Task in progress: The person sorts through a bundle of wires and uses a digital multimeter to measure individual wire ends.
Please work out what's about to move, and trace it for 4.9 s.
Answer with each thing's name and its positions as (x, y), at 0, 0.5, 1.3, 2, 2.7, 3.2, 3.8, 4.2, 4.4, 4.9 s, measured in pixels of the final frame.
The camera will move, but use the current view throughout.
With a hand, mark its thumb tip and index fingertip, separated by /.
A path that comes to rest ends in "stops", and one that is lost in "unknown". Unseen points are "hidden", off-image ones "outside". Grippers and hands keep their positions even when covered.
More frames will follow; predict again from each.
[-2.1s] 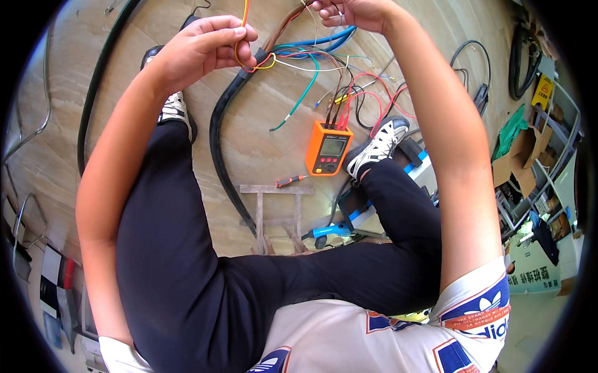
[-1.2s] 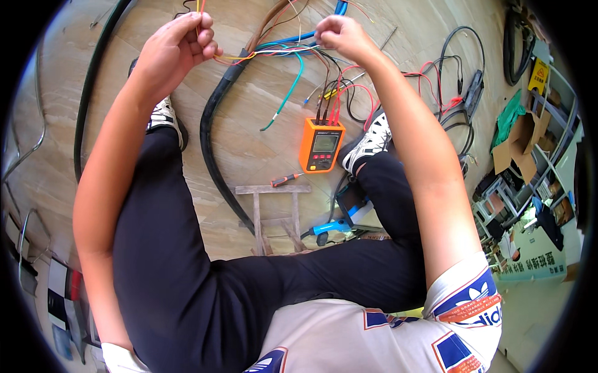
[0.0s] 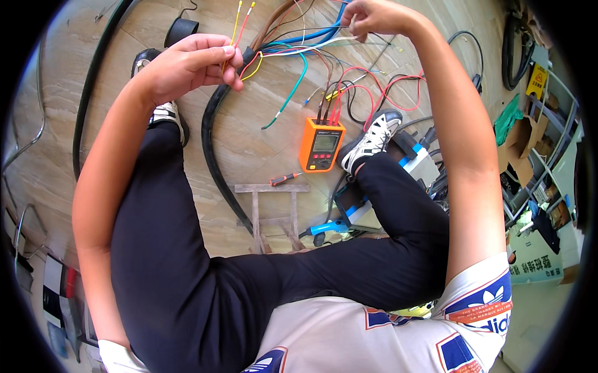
bunch of thin colored cable wires: (232, 48) (233, 48) (236, 18) (233, 23) (236, 23) (233, 25) (228, 26) (219, 23) (217, 22) (215, 26)
left hand: (234, 48)/(237, 65) (235, 47)/(238, 63) (234, 1)/(253, 6) (232, 3)/(253, 6) (237, 11)/(256, 14) (233, 15)/(252, 24) (228, 14)/(243, 23) (217, 14)/(235, 18) stops
right hand: (353, 32)/(351, 31) (387, 43)/(375, 40) outside outside outside outside outside (370, 22)/(382, 19) (349, 43)/(356, 43) (340, 53)/(342, 54)

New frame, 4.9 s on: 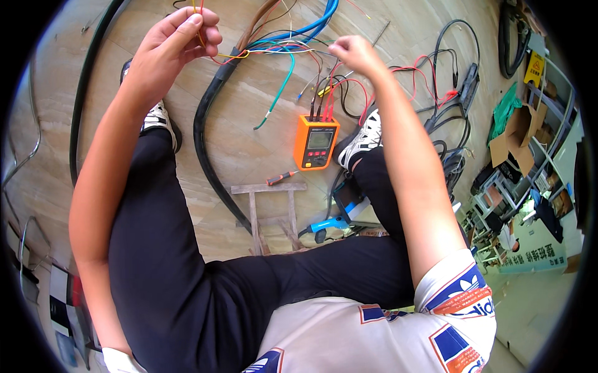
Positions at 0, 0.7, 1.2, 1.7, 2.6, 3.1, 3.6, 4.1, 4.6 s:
bunch of thin colored cable wires: (200, 30) (212, 37) (219, 37) (210, 35) (224, 40) (229, 43) stops
left hand: (197, 18)/(216, 20) (210, 21)/(229, 23) (220, 33)/(231, 36) (210, 21)/(228, 21) (224, 32)/(238, 33) (230, 40)/(240, 40) (233, 39)/(243, 46) (229, 37)/(242, 45) (232, 42)/(243, 49)
right hand: (330, 47)/(333, 49) (282, 2)/(274, 7) (267, 30)/(290, 12) (242, 32)/(241, 31) (252, 2)/(249, 3) (253, 3)/(248, 4) (239, 7)/(238, 8) (254, 6)/(244, 5) (250, 7)/(242, 8)

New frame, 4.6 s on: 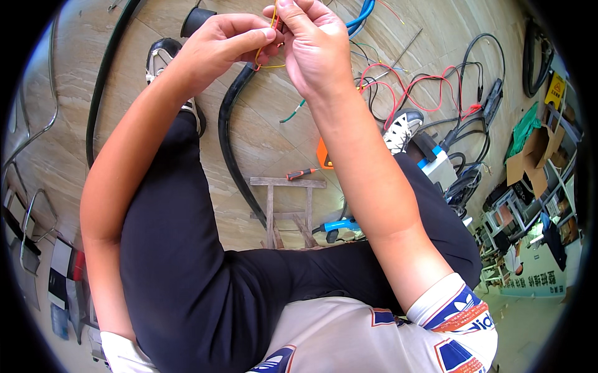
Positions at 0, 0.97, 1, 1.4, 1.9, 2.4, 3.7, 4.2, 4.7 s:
bunch of thin colored cable wires: (270, 34) (260, 28) (261, 26) (277, 21) (286, 31) (248, 2) (283, 3) (274, 9) (259, 3)
black alligator clip test lead: (480, 94) (480, 94) (480, 94) (480, 94) (480, 94) (480, 94) (480, 94) (439, 56) (463, 34)
left hand: (273, 32)/(282, 40) (262, 21)/(274, 29) (261, 19)/(273, 27) (282, 19)/(291, 23) (298, 25)/(299, 29) outside/(257, 7) (289, 7)/(288, 15) (284, 13)/(285, 18) (273, 3)/(283, 10)
right hand: outside (292, 7)/(291, 6) (293, 8)/(292, 7) (303, 17)/(302, 17) (373, 43)/(368, 42) (398, 103)/(395, 106) (370, 68)/(372, 74) (410, 47)/(405, 58) (454, 41)/(454, 38)

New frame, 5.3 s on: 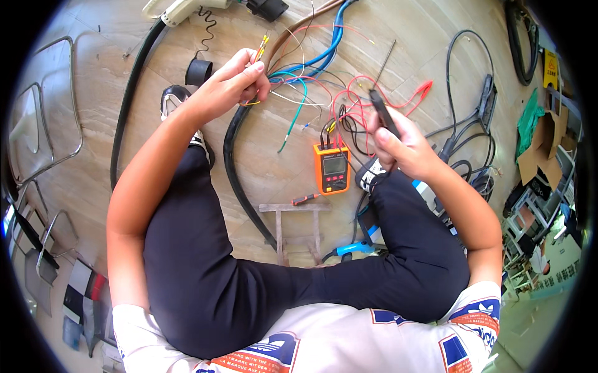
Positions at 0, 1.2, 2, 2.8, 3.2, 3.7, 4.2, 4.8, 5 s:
bunch of thin colored cable wires: (256, 63) (278, 79) (277, 76) (272, 73) (272, 77) (271, 79) (278, 91) (270, 81) (260, 81)
black alligator clip test lead: (383, 112) (323, 104) (282, 112) stops
red alligator clip test lead: (423, 89) (423, 89) (427, 87) (328, 89) (322, 90) (318, 87) (317, 105) stops
orange digital multimeter: (333, 169) (333, 169) (333, 169) (333, 169) (333, 169) (333, 169) (333, 169) (328, 161) (323, 161)
left hand: (260, 63)/(263, 71) (296, 81)/(287, 91) (286, 82)/(286, 91) (284, 71)/(290, 81) (284, 75)/(290, 86) (284, 77)/(289, 87) (289, 94)/(286, 102) (280, 83)/(279, 89) (273, 82)/(274, 85)
right hand: (380, 129)/(373, 126) (321, 117)/(320, 123) (407, 81)/(420, 91) (343, 110)/(332, 100) (332, 111)/(323, 101) (330, 108)/(320, 98) (359, 120)/(357, 103) (322, 188)/(343, 170) (317, 183)/(337, 169)

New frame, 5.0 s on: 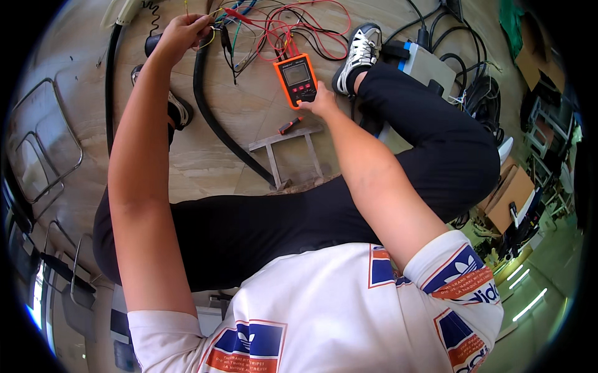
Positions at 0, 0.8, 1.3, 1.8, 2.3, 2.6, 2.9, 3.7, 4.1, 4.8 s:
bunch of thin colored cable wires: (201, 21) (213, 23) (210, 26) (209, 29) (214, 34) (211, 39) (211, 38) (212, 33) stops
left hand: (210, 16)/(216, 21) (221, 18)/(228, 21) (218, 20)/(225, 23) (215, 23)/(223, 26) (217, 22)/(226, 25) (210, 23)/(218, 26) stops
right hand: (301, 106)/(318, 88) (302, 109)/(316, 98) (301, 94)/(298, 100) (301, 98)/(297, 94) (300, 94)/(306, 101) (299, 95)/(304, 103) (299, 93)/(302, 103) (294, 97)/(297, 104) (289, 102)/(296, 107) (286, 107)/(295, 110)

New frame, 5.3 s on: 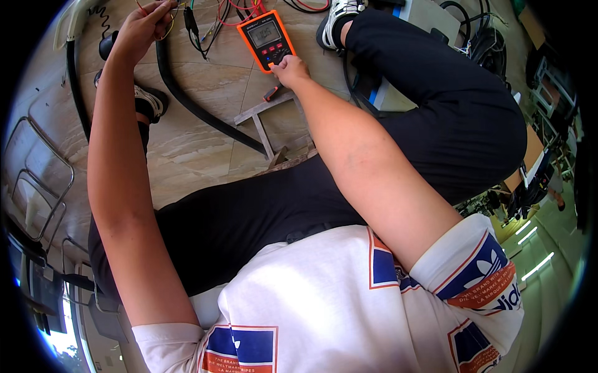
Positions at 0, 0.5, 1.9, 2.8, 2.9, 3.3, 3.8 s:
left hand: (164, 5)/(175, 4) (164, 5)/(175, 4) (164, 5)/(175, 6) (168, 3)/(179, 4) (169, 3)/(180, 5) (173, 5)/(183, 6) (182, 4)/(191, 7)
right hand: (269, 70)/(279, 71) (269, 69)/(279, 70) (267, 68)/(278, 71) (270, 68)/(279, 71) (270, 68)/(280, 72) (280, 53)/(288, 57) outside

